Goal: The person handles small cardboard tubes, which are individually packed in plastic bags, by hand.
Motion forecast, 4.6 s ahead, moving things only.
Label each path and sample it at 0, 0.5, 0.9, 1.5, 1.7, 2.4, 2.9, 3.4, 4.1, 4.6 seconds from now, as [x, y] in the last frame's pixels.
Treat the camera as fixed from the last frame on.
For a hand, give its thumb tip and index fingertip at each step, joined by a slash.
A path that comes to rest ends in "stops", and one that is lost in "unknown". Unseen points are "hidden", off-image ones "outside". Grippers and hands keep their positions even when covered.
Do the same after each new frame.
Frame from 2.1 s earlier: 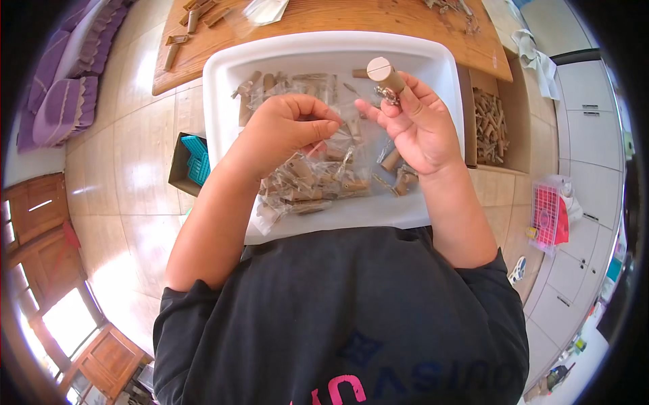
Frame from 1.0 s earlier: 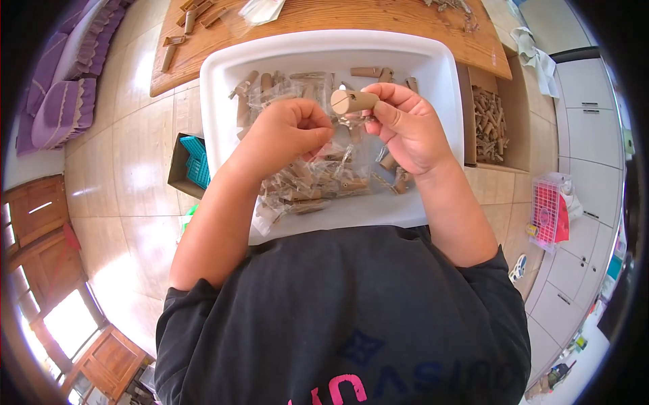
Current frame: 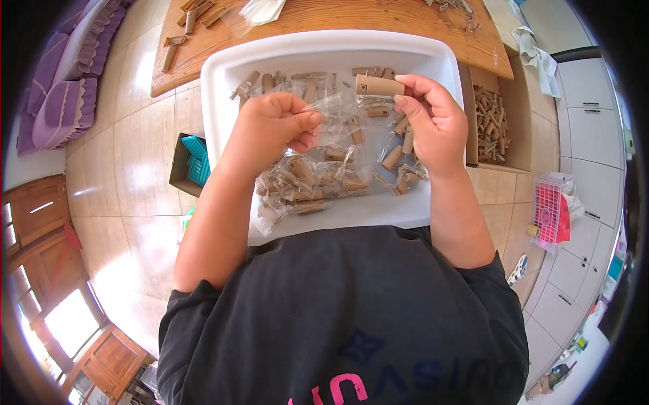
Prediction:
cardboard tube with metal clip: [380, 87] [371, 93] [375, 89] [370, 96] [364, 103] [369, 95] [368, 91] [361, 97] [348, 123] [342, 116]
small clear plastic bag: [333, 113] [332, 112] [334, 118] [334, 118] [334, 120] [335, 117] [336, 117] [333, 119] [338, 140] [338, 138]
left hand: [317, 114]/[312, 121] [315, 112]/[312, 114] [319, 117]/[315, 118] [316, 116]/[314, 114] [314, 116]/[314, 110] [315, 123]/[315, 115] [315, 120]/[317, 113] [312, 116]/[313, 108] [345, 131]/[342, 129] [343, 122]/[342, 121]
right hand: [397, 97]/[399, 81] [390, 104]/[390, 86] [394, 103]/[393, 83] [389, 105]/[387, 91] [383, 109]/[381, 95] [388, 104]/[385, 91] [387, 107]/[389, 88] [381, 110]/[379, 94] [368, 128]/[360, 109] [364, 119]/[360, 109]

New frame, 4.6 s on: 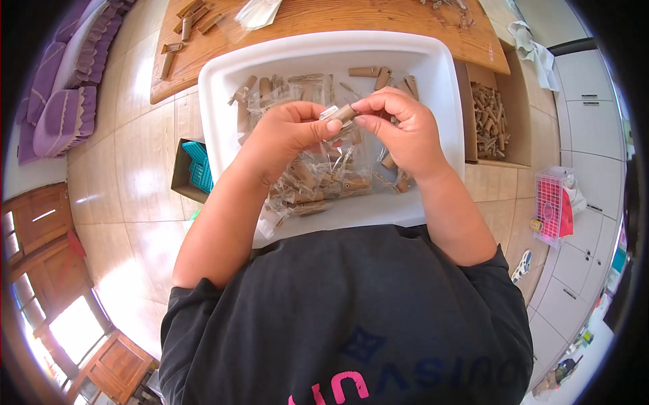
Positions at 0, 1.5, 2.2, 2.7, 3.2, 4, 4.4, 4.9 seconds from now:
cardboard tube with metal clip: [340, 117] [338, 140] [336, 136] [340, 132] [338, 131] [334, 135] [290, 108] [273, 107]
small clear plastic bag: [337, 140] [341, 140] [340, 137] [343, 134] [340, 133] [336, 134] [294, 110] [276, 109]
left hand: [340, 124]/[340, 123] [342, 115]/[346, 113] [331, 111]/[336, 111] [331, 111]/[334, 110] [325, 108]/[329, 106] [313, 110]/[324, 111] [284, 86]/[280, 77] [270, 95]/[271, 70]
right hand: [361, 120]/[357, 110] [431, 67]/[419, 71] [427, 70]/[420, 69] [425, 73]/[416, 68] [359, 108]/[354, 111] [362, 102]/[353, 107] [389, 74]/[378, 78] [365, 85]/[371, 73]

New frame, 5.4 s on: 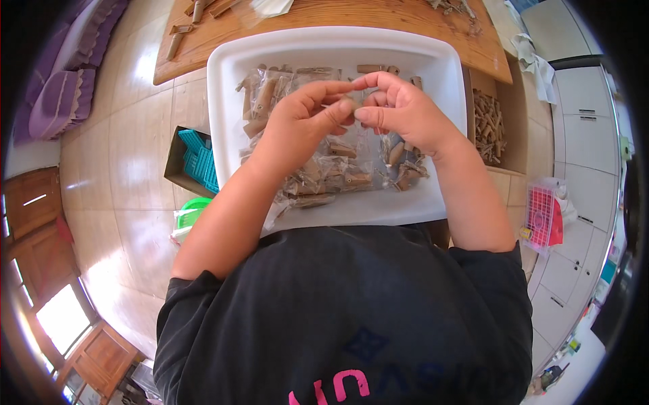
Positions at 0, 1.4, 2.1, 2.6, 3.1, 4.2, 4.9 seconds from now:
cardboard tube with metal clip: [357, 102] [358, 105] [369, 104] [390, 88] [386, 91] [357, 107] [338, 129]
small clear plastic bag: hidden hidden [248, 11] [334, 99] [349, 105] [349, 125] [338, 132]
left hand: [344, 103]/[348, 89] [347, 115]/[346, 92] [248, 7]/[230, 10] [323, 87]/[315, 94] [334, 107]/[326, 113] [355, 115]/[355, 112] [352, 109]/[354, 105]
right hand: [361, 105]/[354, 99] [367, 113]/[366, 97] [378, 113]/[377, 92] [398, 101]/[400, 79] [393, 104]/[396, 81] [382, 102]/[389, 102] [371, 117]/[368, 108]

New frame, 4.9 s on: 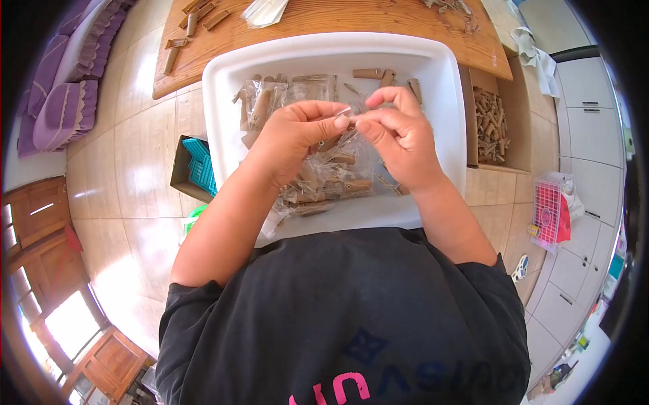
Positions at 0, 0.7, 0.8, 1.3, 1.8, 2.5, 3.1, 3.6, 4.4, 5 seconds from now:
cardboard tube with metal clip: [333, 137] [344, 130] [346, 130] [338, 124] [346, 133] [353, 142] [345, 126] [347, 128] [310, 113] hidden
small clear plastic bag: [333, 140] [347, 131] [348, 132] [345, 124] [346, 135] [353, 143] [346, 130] [349, 129] [314, 115] hidden
left hand: [345, 116]/[348, 111] [338, 108]/[339, 112] [340, 111]/[340, 112] [333, 105]/[341, 100] [343, 111]/[351, 106] [352, 121]/[359, 117] [328, 103]/[335, 97] [327, 105]/[333, 99] [299, 95]/[298, 78] [283, 98]/[296, 88]
right hand: [365, 123]/[362, 114] [383, 107]/[380, 99] [372, 111]/[370, 107] [412, 103]/[413, 109] [355, 113]/[360, 101] [359, 113]/[366, 108] [412, 84]/[401, 81] [370, 104]/[364, 103] [387, 92]/[377, 89] [397, 105]/[393, 101]

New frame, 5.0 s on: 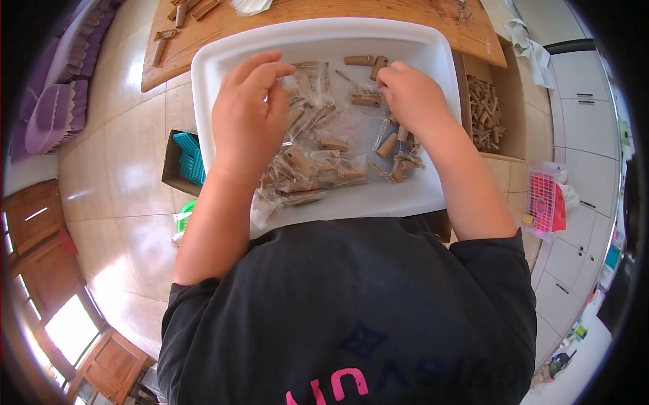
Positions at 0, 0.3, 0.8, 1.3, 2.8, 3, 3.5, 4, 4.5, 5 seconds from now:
cardboard tube with metal clip: hidden hidden [328, 110] [322, 92] [332, 116] [330, 114] [381, 72] [354, 97] [346, 103] [327, 116]
small clear plastic bag: hidden hidden hidden hidden [249, 2] [223, 13] [319, 91] [326, 110] [317, 129] [321, 132]
left hand: [273, 83]/[286, 73] [281, 82]/[294, 74] [344, 116]/[343, 101] [346, 106]/[341, 90] [238, 9]/[230, 13] [216, 7]/[213, 8] [309, 93]/[302, 98] [319, 106]/[314, 103] [329, 106]/[332, 97] [334, 111]/[335, 90]
right hand: [390, 91]/[386, 87] [395, 121]/[392, 117] [388, 112]/[387, 112] [376, 93]/[372, 89] [349, 125]/[343, 107] [349, 122]/[343, 105] [393, 87]/[401, 69] [380, 106]/[374, 91] [368, 110]/[359, 95] [350, 113]/[351, 102]

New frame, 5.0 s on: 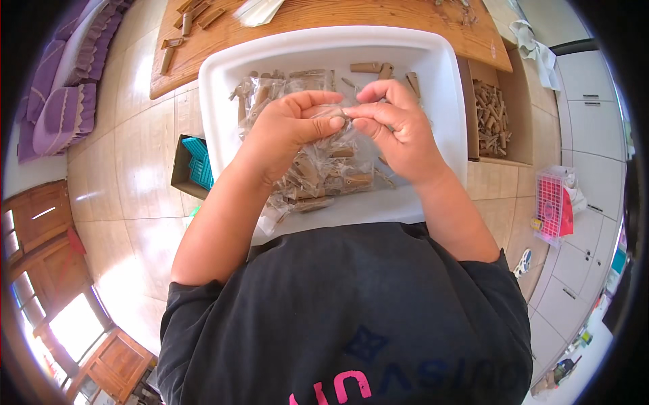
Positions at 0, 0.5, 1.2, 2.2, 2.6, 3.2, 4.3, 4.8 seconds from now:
cardboard tube with metal clip: [333, 126] [335, 136] [349, 143] [339, 127] [340, 127] [297, 122] hidden hidden
small clear plastic bag: [327, 142] [334, 140] [349, 145] [341, 129] [343, 129] [300, 124] hidden hidden
cardboard tube with metal clip: [388, 153] [388, 153] [388, 153] [388, 153] [388, 153] [388, 153] [365, 116] [333, 90]
left hand: [339, 120]/[340, 99] [341, 111]/[345, 102] [353, 121]/[360, 116] [327, 100]/[334, 97] [313, 97]/[327, 98] [295, 96]/[299, 91] [352, 108]/[349, 95] [314, 85]/[320, 80]
right hand: [356, 123]/[356, 112] [357, 122]/[349, 113] [354, 109]/[359, 104] [364, 102]/[359, 104] [367, 104]/[362, 101] [392, 102]/[387, 98] [373, 122]/[372, 104] [394, 103]/[387, 91]

